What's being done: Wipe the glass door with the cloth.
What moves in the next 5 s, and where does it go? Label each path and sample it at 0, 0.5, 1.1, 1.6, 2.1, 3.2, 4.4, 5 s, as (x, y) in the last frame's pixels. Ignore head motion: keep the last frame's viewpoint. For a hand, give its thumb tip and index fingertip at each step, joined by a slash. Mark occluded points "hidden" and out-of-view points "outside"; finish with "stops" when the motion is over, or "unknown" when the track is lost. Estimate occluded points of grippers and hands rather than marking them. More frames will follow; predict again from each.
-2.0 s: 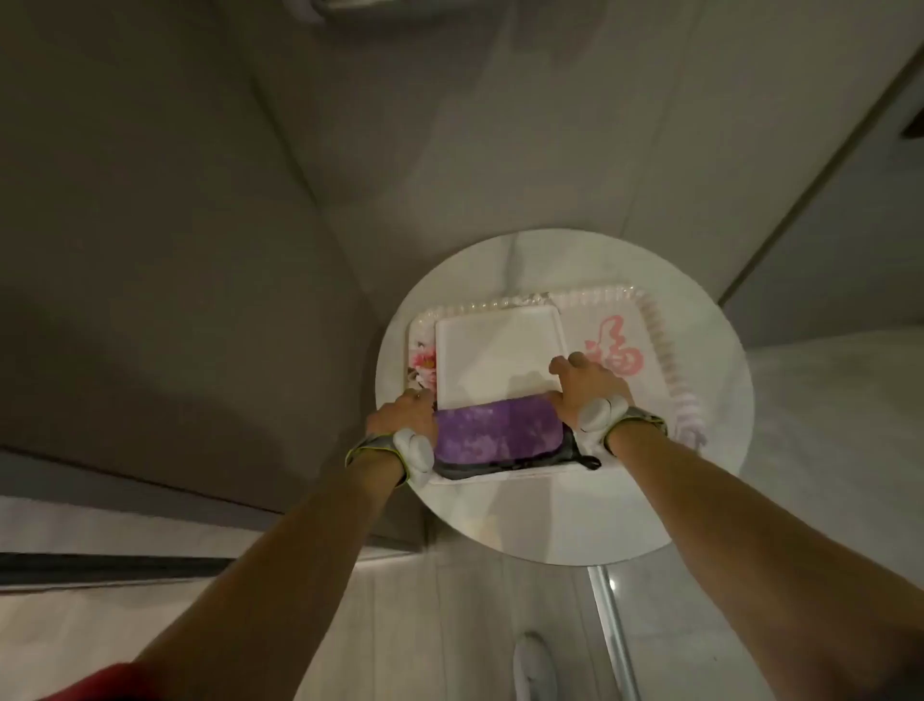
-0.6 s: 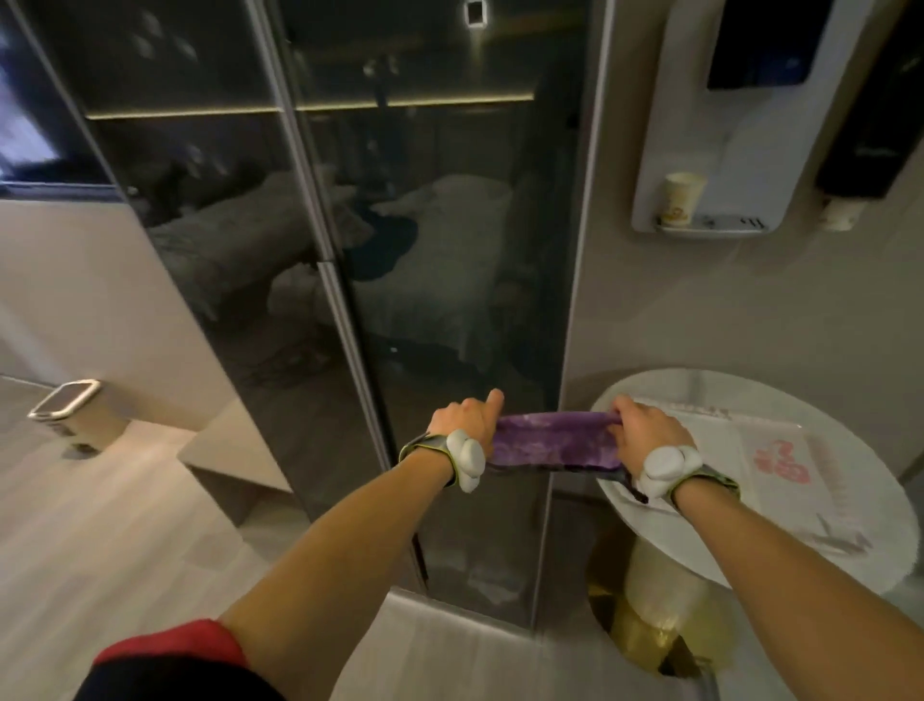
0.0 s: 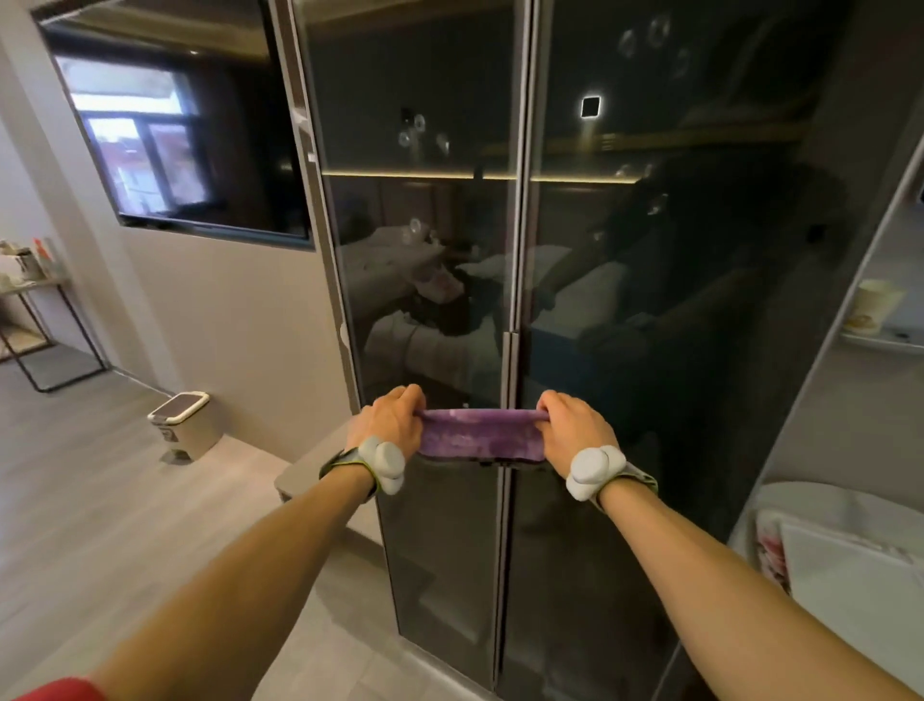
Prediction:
purple cleaning cloth: (484, 435) (415, 330) (420, 319) (417, 310) (420, 307) (378, 82) (357, 68) (394, 308)
left hand: (417, 413)/(419, 411) (374, 333)/(376, 320) (398, 321)/(386, 299) (390, 328)/(397, 286) (392, 328)/(407, 289) (369, 119)/(359, 63) (350, 112)/(338, 57) (379, 330)/(379, 296)
right hand: (538, 426)/(543, 420) (460, 321)/(468, 312) (465, 338)/(445, 307) (462, 326)/(444, 296) (459, 330)/(437, 298) (417, 114)/(406, 70) (380, 108)/(378, 50) (413, 328)/(409, 296)

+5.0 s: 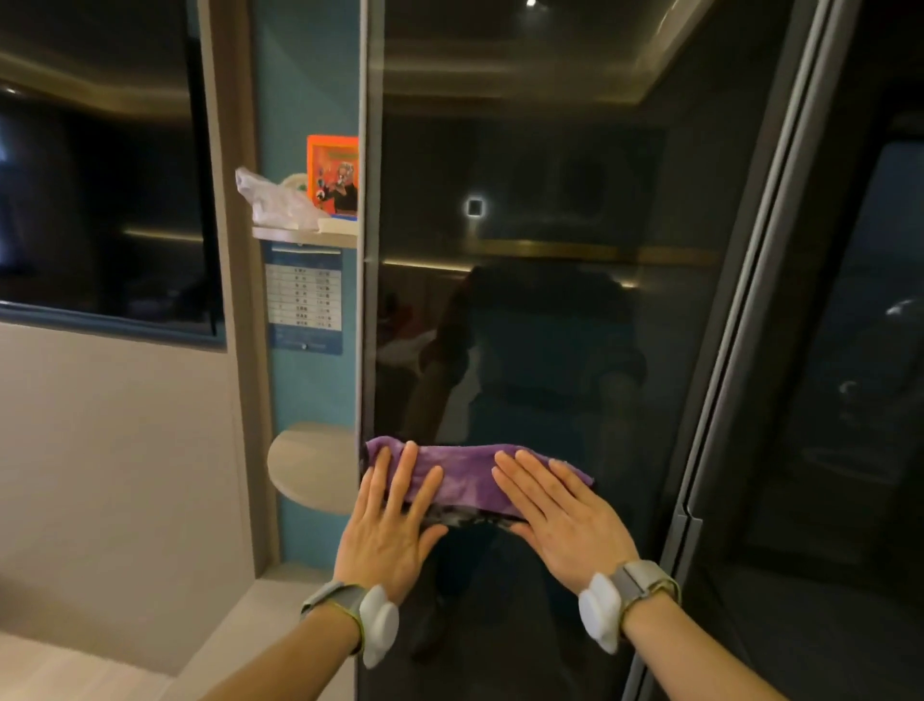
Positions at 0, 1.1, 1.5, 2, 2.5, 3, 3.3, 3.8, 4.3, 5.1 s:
purple cleaning cloth: (471, 481) (590, 393) (672, 307) outside (909, 239) (908, 249) outside (838, 411) (813, 486) outside
left hand: (445, 520)/(434, 459) (556, 435)/(554, 362) (630, 361)/(631, 282) (908, 183)/outside (841, 295)/(867, 210) (847, 305)/(852, 220) (912, 123)/outside (791, 460)/(790, 388) (768, 518)/(771, 449) (923, 190)/outside
right hand: (516, 518)/(502, 463) (642, 449)/(620, 385) (778, 364)/(713, 302) outside outside outside outside (877, 468)/(882, 393) (869, 558)/(841, 492) outside

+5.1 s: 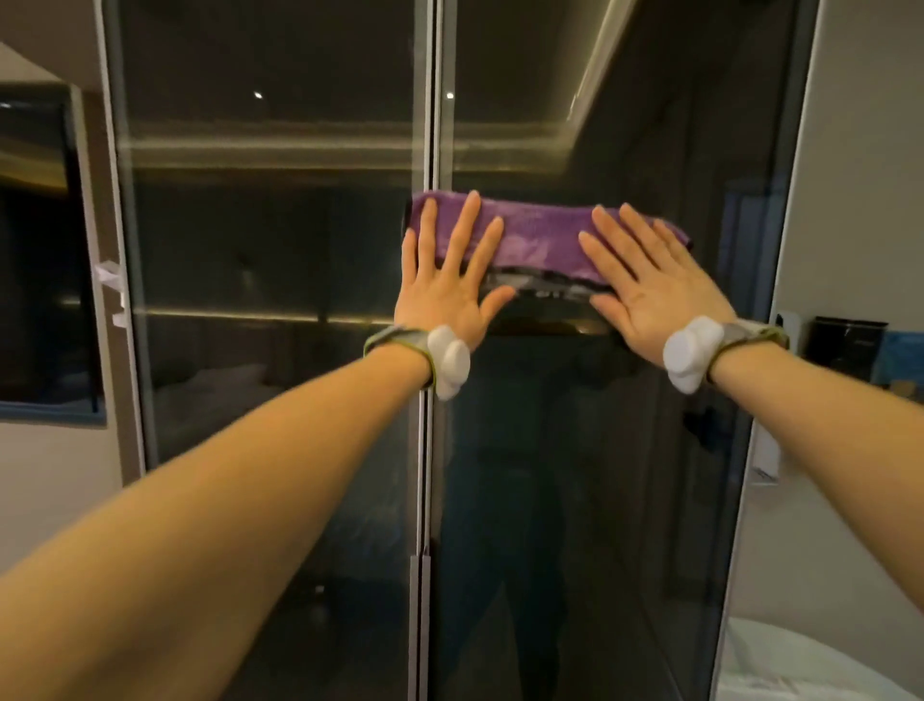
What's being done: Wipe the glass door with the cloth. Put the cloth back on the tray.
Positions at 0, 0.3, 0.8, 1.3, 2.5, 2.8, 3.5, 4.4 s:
purple cleaning cloth: (543, 241) (550, 186) (530, 179) (375, 60) (353, 431) (393, 624) outside outside
left hand: (512, 291)/(497, 218) (509, 227)/(504, 154) (484, 224)/(479, 151) (355, 109)/(331, 28) (293, 444)/(312, 416) (347, 613)/(358, 615) outside outside
right hand: (593, 298)/(588, 235) (601, 239)/(596, 173) (578, 236)/(571, 174) (409, 104)/(417, 41) (404, 448)/(386, 424) (444, 606)/(432, 593) outside outside

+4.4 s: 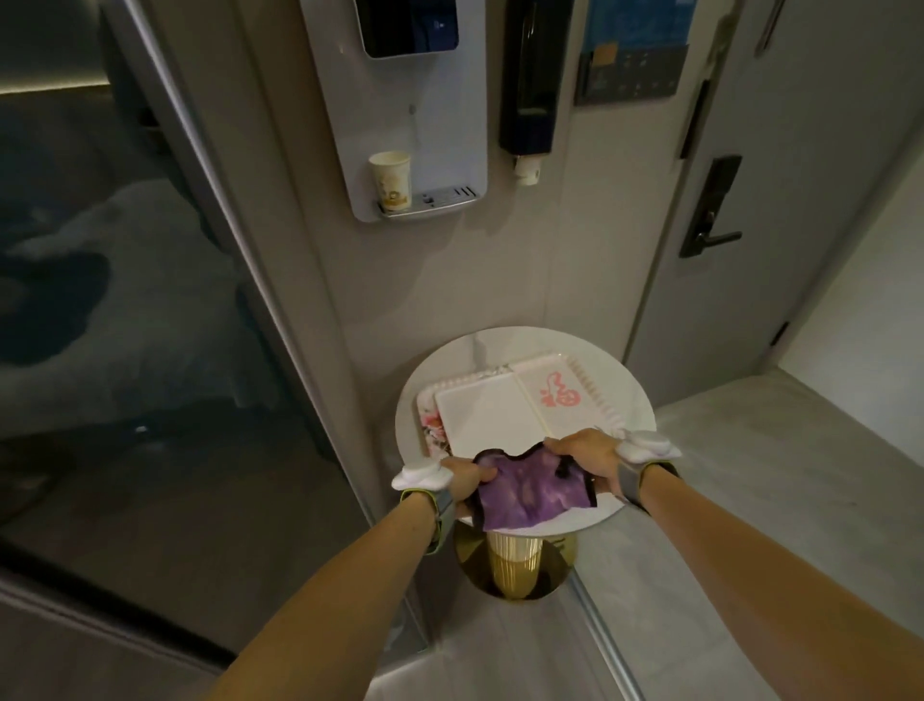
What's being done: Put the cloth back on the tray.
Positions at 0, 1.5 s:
purple cleaning cloth: (533, 486) (505, 440)
left hand: (495, 472)/(487, 475) (489, 443)/(474, 433)
right hand: (540, 442)/(545, 462) (509, 431)/(501, 419)

